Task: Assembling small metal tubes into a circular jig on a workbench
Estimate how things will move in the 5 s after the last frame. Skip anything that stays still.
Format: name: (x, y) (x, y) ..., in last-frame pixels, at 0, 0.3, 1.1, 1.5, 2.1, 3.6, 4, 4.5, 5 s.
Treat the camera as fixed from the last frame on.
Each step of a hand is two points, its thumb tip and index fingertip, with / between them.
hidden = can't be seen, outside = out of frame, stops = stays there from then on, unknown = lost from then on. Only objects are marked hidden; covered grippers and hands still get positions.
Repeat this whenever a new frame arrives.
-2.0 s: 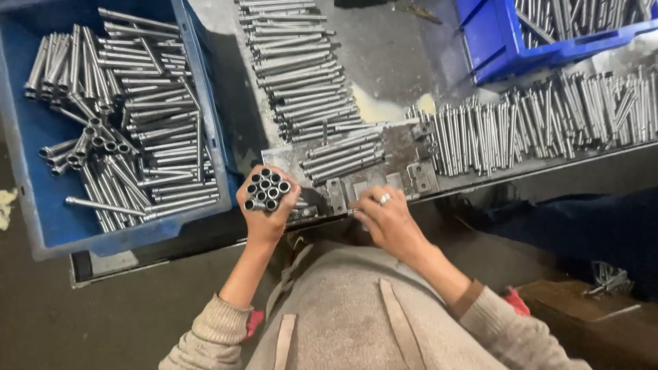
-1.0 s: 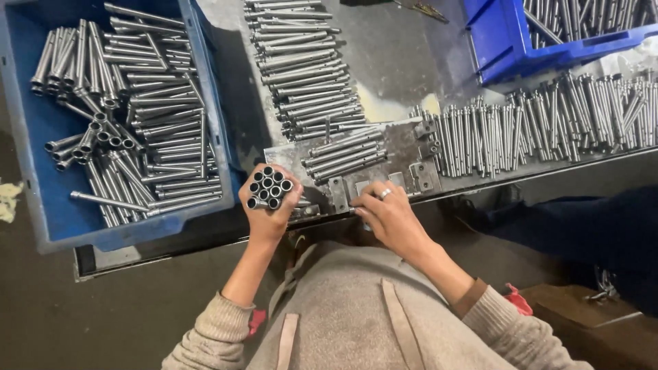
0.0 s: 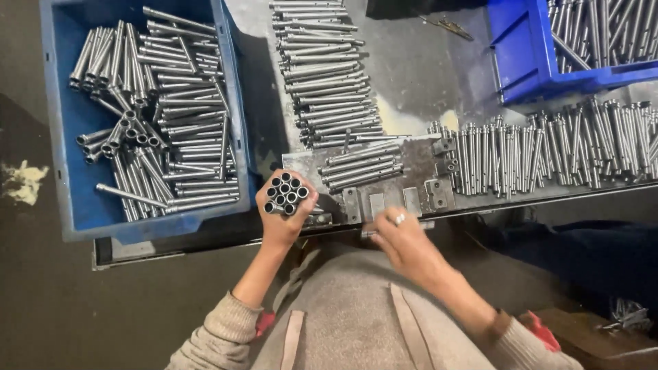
bundle of steel tubes: (286, 194) (302, 194) (332, 210) (331, 209) (308, 194) (281, 200) (275, 201) (288, 199) (293, 193)
steel tube: (398, 229) (395, 216) (410, 215) (410, 213) (396, 217) hidden hidden hidden hidden
steel tube: hidden hidden hidden hidden hidden (317, 249) (300, 266) (398, 212) (530, 161)
left hand: (318, 190)/(310, 189) (332, 196)/(324, 192) (346, 222)/(355, 199) (343, 224)/(353, 201) (334, 192)/(318, 185) (314, 205)/(304, 193) (302, 201)/(298, 195) (321, 197)/(311, 188) (328, 188)/(319, 185)
right hand: (371, 231)/(373, 230) (369, 220)/(372, 216) (428, 215)/(430, 180) (430, 215)/(429, 181) (380, 228)/(383, 206) (317, 236)/(305, 248) (292, 266)/(296, 286) (369, 215)/(376, 214) (502, 154)/(540, 135)

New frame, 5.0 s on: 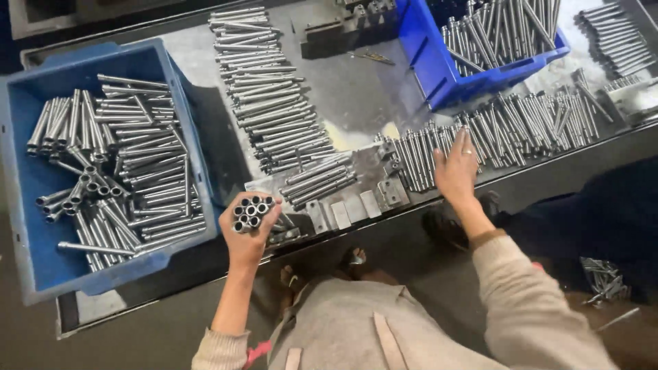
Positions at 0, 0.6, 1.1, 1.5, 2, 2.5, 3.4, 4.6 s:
bundle of steel tubes: (252, 214) (246, 219) (241, 218) (241, 221) (238, 220) (250, 214) (253, 220) (247, 213)
steel tube: hidden (299, 250) (289, 276) (288, 279) (268, 293) (356, 220) (461, 149) hidden
left hand: (284, 203)/(275, 203) (275, 216)/(262, 201) (271, 221)/(261, 210) (271, 222)/(261, 210) (265, 216)/(257, 213) (282, 206)/(267, 200) (285, 216)/(272, 208) (273, 212)/(262, 205)
right hand: (436, 153)/(460, 131) (297, 250)/(284, 261) (283, 250)/(275, 266) (281, 245)/(275, 266) (258, 293)/(253, 298) (332, 232)/(334, 227) (431, 152)/(461, 126) (316, 257)/(308, 254)

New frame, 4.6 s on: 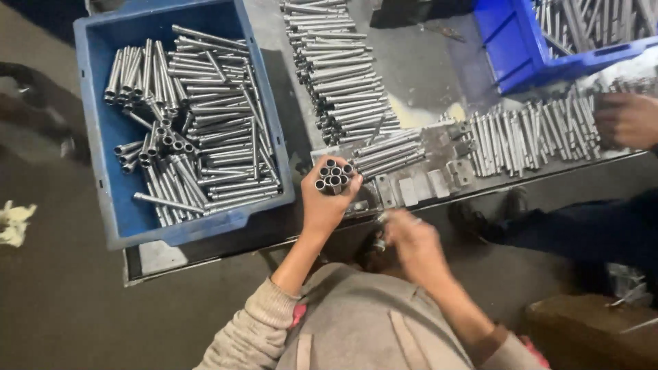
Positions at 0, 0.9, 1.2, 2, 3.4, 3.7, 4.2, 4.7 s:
bundle of steel tubes: (334, 177) (341, 188) (335, 185) (329, 180) (343, 175) (329, 174) (343, 186) (325, 177)
steel tube: (391, 224) (539, 136) hidden hidden hidden hidden hidden hidden
steel tube: hidden hidden (363, 174) (362, 245) (422, 194) (460, 195) hidden hidden
steel tube: hidden hidden hidden hidden hidden hidden (364, 182) (360, 239)
left hand: (361, 178)/(351, 169) (372, 179)/(363, 176) (370, 176)/(361, 170) (357, 172)/(354, 159) (361, 165)/(358, 161) (352, 162)/(352, 160) (372, 178)/(365, 169) (351, 162)/(348, 169)
right hand: (392, 228)/(382, 225) (506, 132)/(550, 104) (363, 181)/(359, 183) (358, 217)/(344, 234) (398, 200)/(401, 198) (443, 202)/(440, 192) (359, 195)/(354, 182) (357, 229)/(346, 246)

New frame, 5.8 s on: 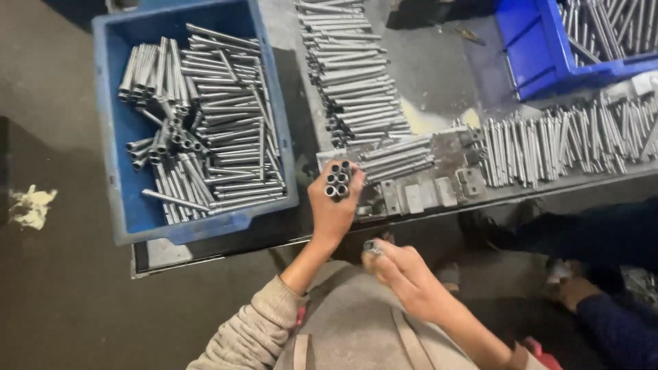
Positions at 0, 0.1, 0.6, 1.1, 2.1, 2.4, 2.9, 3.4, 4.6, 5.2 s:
steel tube: (377, 252) (385, 242) (430, 192) (570, 135) hidden hidden hidden hidden hidden hidden
steel tube: hidden hidden hidden hidden (362, 254) (345, 264) (434, 202) (430, 191) hidden hidden
steel tube: hidden hidden hidden hidden hidden hidden hidden hidden (363, 169) (359, 254)
left hand: (359, 171)/(357, 173) (355, 170)/(355, 171) (362, 168)/(358, 167) (366, 171)/(366, 165) (360, 179)/(361, 181) (355, 179)/(344, 164) (366, 174)/(360, 167) (354, 165)/(357, 159) (349, 178)/(353, 159) (349, 172)/(361, 167)
right hand: (377, 254)/(374, 274) (382, 242)/(370, 236) (403, 198)/(405, 195) (543, 123)/(591, 102) (359, 226)/(347, 245) (344, 260)/(351, 288) (408, 209)/(410, 207) (404, 199)/(404, 199) (342, 164)/(344, 158) (354, 224)/(348, 242)

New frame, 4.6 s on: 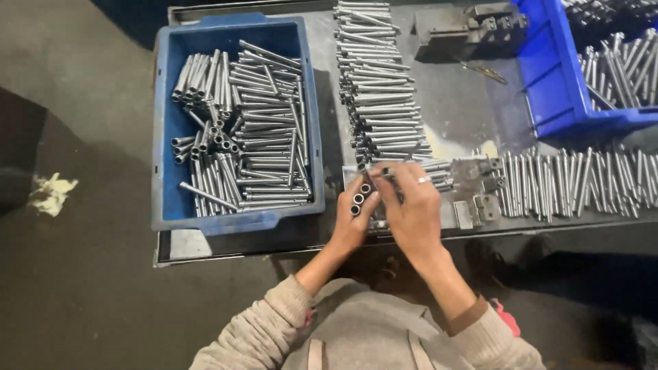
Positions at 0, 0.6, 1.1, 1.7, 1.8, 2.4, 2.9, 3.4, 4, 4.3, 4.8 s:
bundle of steel tubes: (361, 198) (362, 194) (379, 201) (360, 195) (363, 203) (352, 194) (354, 197) (355, 196) (359, 196) (372, 192) hidden
steel tube: (393, 183) (377, 267) (451, 222) (581, 183) (576, 183) hidden hidden hidden hidden hidden hidden
steel tube: hidden hidden hidden hidden hidden (397, 239) (377, 261) (400, 250) (459, 239) (568, 175) hidden
left hand: (379, 190)/(383, 174) (379, 185)/(390, 182) (397, 195)/(403, 190) (368, 184)/(377, 176) (378, 187)/(382, 172) (369, 182)/(382, 181) (364, 189)/(388, 185) (361, 186)/(388, 183) (358, 186)/(381, 175) (380, 190)/(393, 166) (366, 189)/(386, 175)
right hand: (374, 177)/(375, 172) (374, 237)/(368, 254) (423, 224)/(422, 218) (560, 174)/(593, 157) (548, 172)/(581, 156) (395, 237)/(384, 251) (376, 241)/(373, 264) (405, 260)/(394, 248) (433, 243)/(433, 241) (543, 173)/(582, 151) (408, 220)/(397, 224)

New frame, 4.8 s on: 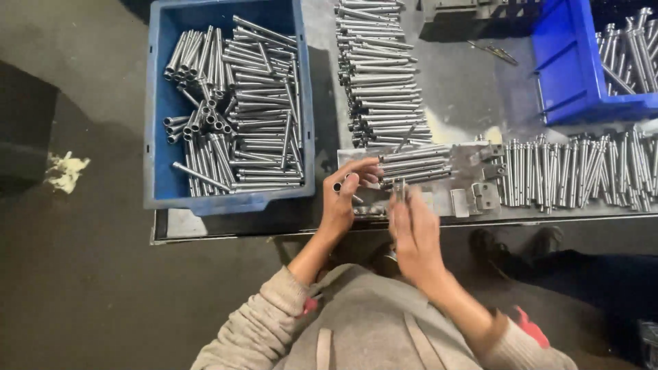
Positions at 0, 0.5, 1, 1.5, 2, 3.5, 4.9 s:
steel tube: (399, 214) (367, 243) (449, 204) (468, 226) hidden hidden hidden
steel tube: (345, 192) (361, 185) (353, 176) (351, 180) (382, 183) (444, 228) hidden
left hand: (355, 174)/(379, 160) (350, 177)/(379, 177) (360, 178)/(375, 168) (355, 173)/(362, 156) (356, 183)/(395, 163) (343, 169)/(378, 169) (348, 170)/(377, 166)
right hand: (399, 206)/(388, 211) (365, 227)/(357, 243) (432, 208)/(429, 197) (442, 229)/(442, 232) (379, 195)/(380, 171) (419, 228)/(419, 227) (505, 161)/(532, 140)

